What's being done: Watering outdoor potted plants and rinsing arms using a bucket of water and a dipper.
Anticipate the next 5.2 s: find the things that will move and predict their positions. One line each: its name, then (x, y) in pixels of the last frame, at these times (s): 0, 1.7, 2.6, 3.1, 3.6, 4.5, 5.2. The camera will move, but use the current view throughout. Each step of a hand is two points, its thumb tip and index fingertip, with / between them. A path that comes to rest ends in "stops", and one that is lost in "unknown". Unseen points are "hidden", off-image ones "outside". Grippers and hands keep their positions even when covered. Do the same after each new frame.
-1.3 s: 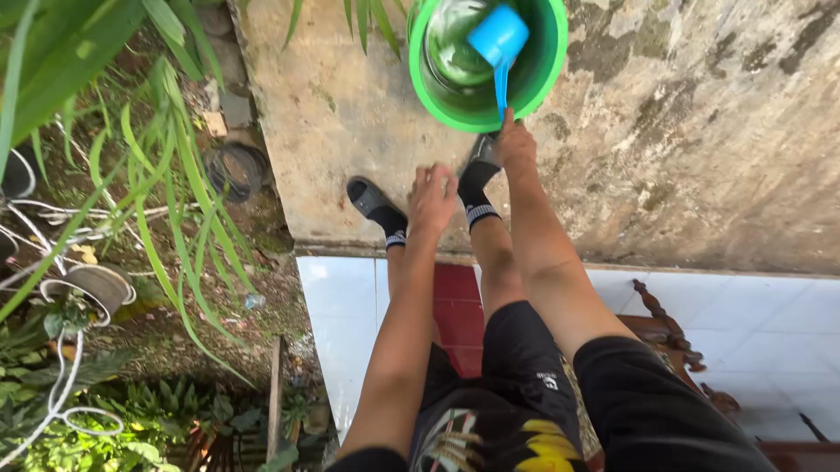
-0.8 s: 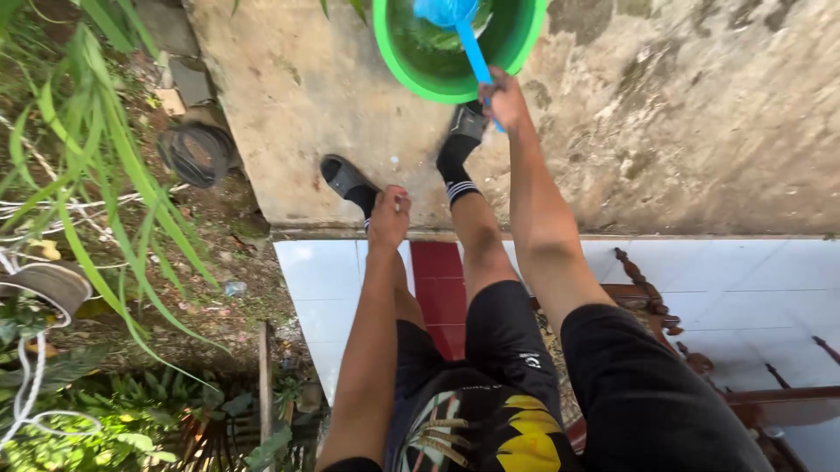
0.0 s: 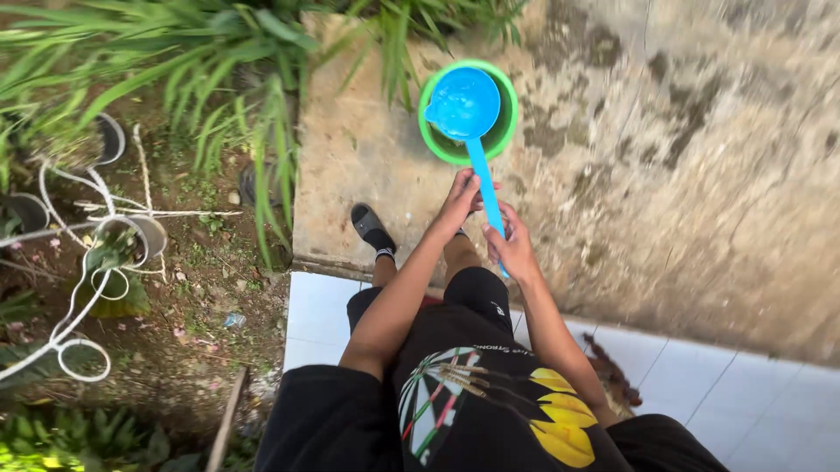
blue plastic water dipper: (470, 131) (271, 200) (281, 212) (286, 228) (289, 221) (276, 225) (274, 222)
left hand: (477, 179)/(480, 173) (296, 235)/(293, 229) (304, 242)/(300, 238) (306, 262)/(304, 254) (309, 251)/(305, 245) (298, 256)/(294, 250) (297, 254)/(291, 249)
right hand: (483, 227)/(488, 201) (243, 59)/(221, 61) (166, 49)/(137, 55) (306, 148)/(309, 148) (197, 99)/(187, 124) (123, 59)/(109, 89) (219, 65)/(207, 82)

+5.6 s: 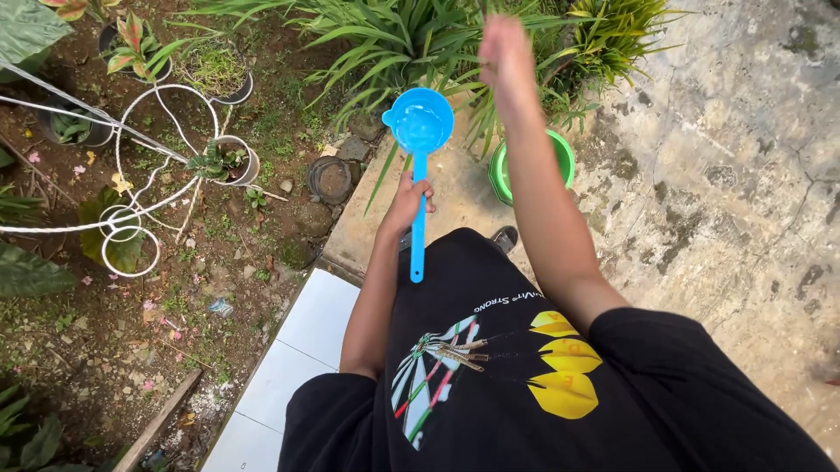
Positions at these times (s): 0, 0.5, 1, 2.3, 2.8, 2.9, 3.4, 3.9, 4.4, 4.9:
blue plastic water dipper: (420, 146) (475, 130) (671, 111) outside outside outside outside outside outside outside
left hand: (427, 182)/(422, 178) (493, 170)/(485, 165) (595, 179)/(594, 178) (747, 52)/(734, 48) (788, 56)/(768, 55) (786, 59)/(767, 59) (788, 75)/(769, 73) (779, 102)/(759, 100) (777, 124)/(757, 120) (783, 111)/(765, 107)
right hand: (495, 24)/(486, 34) (498, 199)/(494, 187) (658, 185)/(660, 169) outside outside outside outside outside outside outside

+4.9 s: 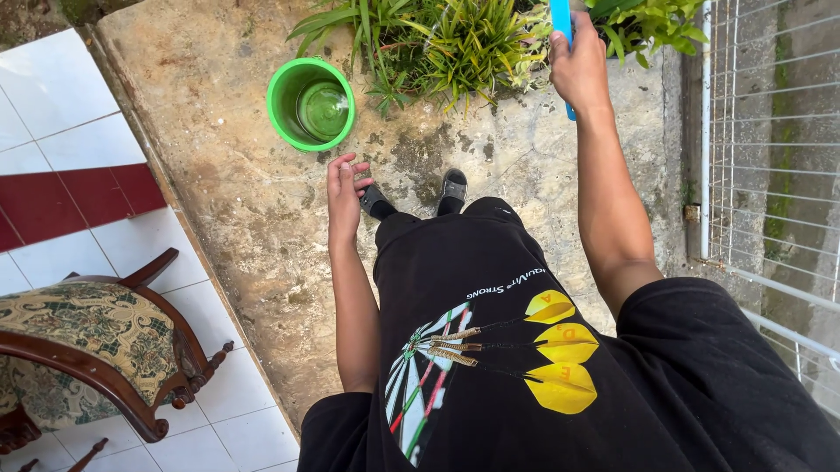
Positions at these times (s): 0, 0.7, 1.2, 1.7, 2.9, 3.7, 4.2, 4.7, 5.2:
blue plastic water dipper: (560, 18) (613, 32) (574, 21) (532, 18) (628, 42) (591, 37) (614, 39) (616, 36) (609, 5)
left hand: (344, 163)/(354, 155) (366, 156)/(377, 148) (356, 163)/(367, 153) (340, 175)/(350, 166) (397, 159)/(403, 153) (577, 129)/(565, 104) (611, 147)/(599, 108) (619, 155)/(601, 111) (615, 161)/(596, 117)
right hand: (555, 32)/(563, 16) (605, 42)/(617, 28) (568, 34)/(579, 15) (529, 25)/(535, 7) (621, 43)/(634, 33) (585, 43)/(598, 26) (609, 40)/(619, 36) (611, 38)/(622, 31) (602, 33)/(614, 17)

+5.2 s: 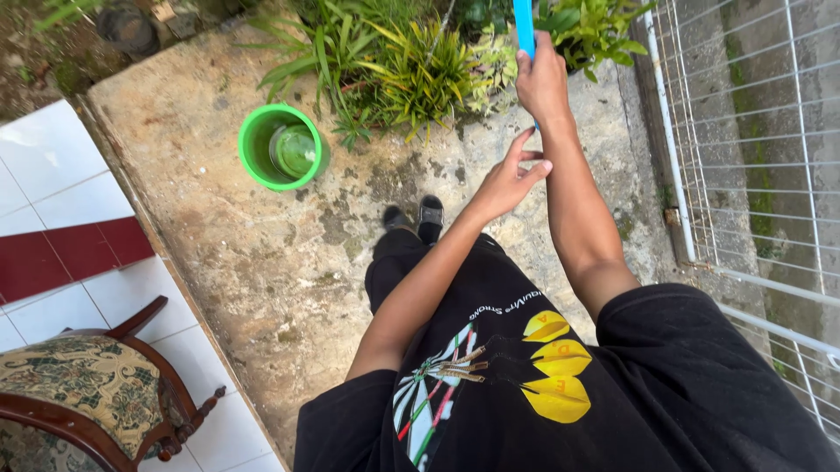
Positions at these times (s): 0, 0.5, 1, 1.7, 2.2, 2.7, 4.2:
blue plastic water dipper: (524, 24) outside outside (572, 7) (615, 25) (653, 40) (660, 32)
left hand: (549, 166)/(529, 127) (534, 172)/(521, 132) (535, 171)/(525, 131) (607, 154)/(580, 106) (643, 152)/(614, 112) (656, 163)/(634, 124) (663, 169)/(639, 128)
right hand: (522, 49)/(531, 34) (513, 49)/(527, 33) (517, 42)/(530, 23) (569, 30)/(579, 9) (610, 29)/(622, 8) (643, 34)/(653, 35) (652, 30)/(660, 25)

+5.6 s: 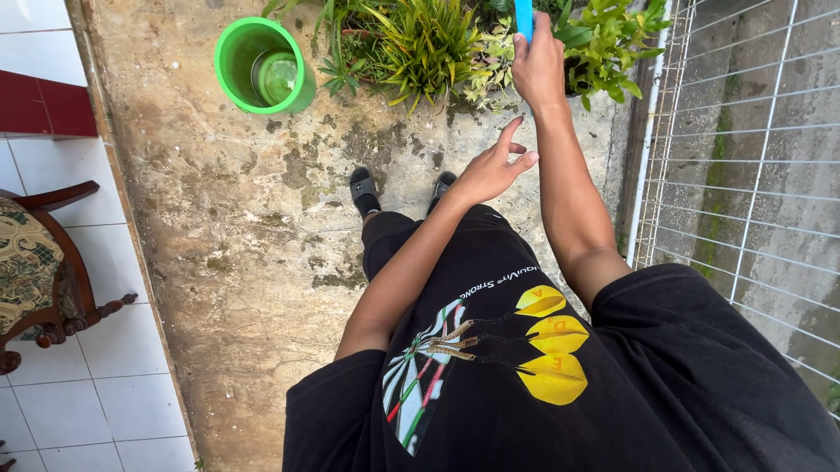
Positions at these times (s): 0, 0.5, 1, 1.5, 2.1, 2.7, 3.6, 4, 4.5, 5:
blue plastic water dipper: (524, 17) (522, 2) (516, 14) (514, 26) (542, 38) (580, 77) (730, 113) (754, 108) (757, 107) (764, 104)
left hand: (536, 157)/(518, 116) (514, 115)/(509, 93) (510, 75)/(499, 65) (520, 66)/(506, 56) (548, 74)/(532, 60) (583, 103)/(569, 85) (741, 156)/(702, 119) (774, 143)/(727, 109) (781, 138)/(731, 106) (785, 138)/(736, 104)
right hand: (520, 33)/(530, 14) (516, 12)/outside (510, 29)/(521, 12) (510, 43)/(519, 29) (538, 50)/(551, 34) (578, 76)/(586, 74) (725, 112)/(744, 104) (750, 102)/(759, 102) (750, 101)/(753, 104) (758, 99)/(765, 99)

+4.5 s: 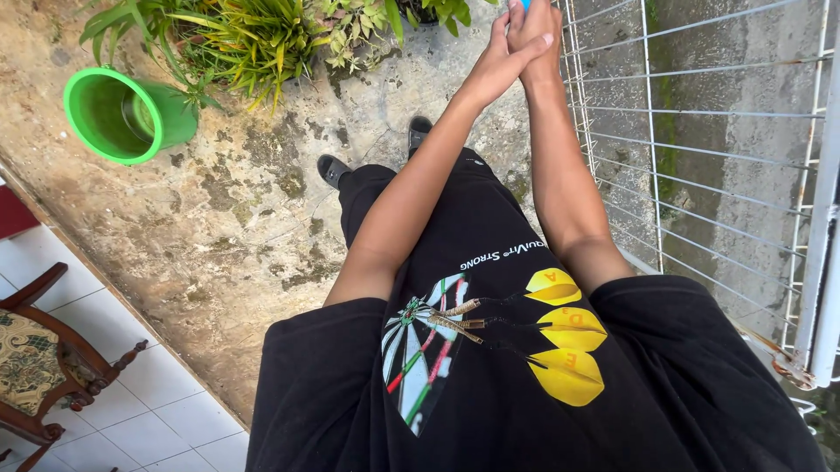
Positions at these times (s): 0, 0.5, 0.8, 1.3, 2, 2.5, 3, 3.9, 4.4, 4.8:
blue plastic water dipper: (525, 4) outside outside outside outside outside outside outside stops
left hand: (547, 39)/(508, 8) (548, 40)/(510, 4) (547, 37)/(508, 1) (545, 31)/outside (545, 36)/(506, 5) (537, 39)/(502, 8) (518, 43)/(488, 15) (517, 21)/outside (521, 18)/outside (519, 27)/outside
right hand: outside outside outside outside outside outside (491, 3)/outside outside outside outside

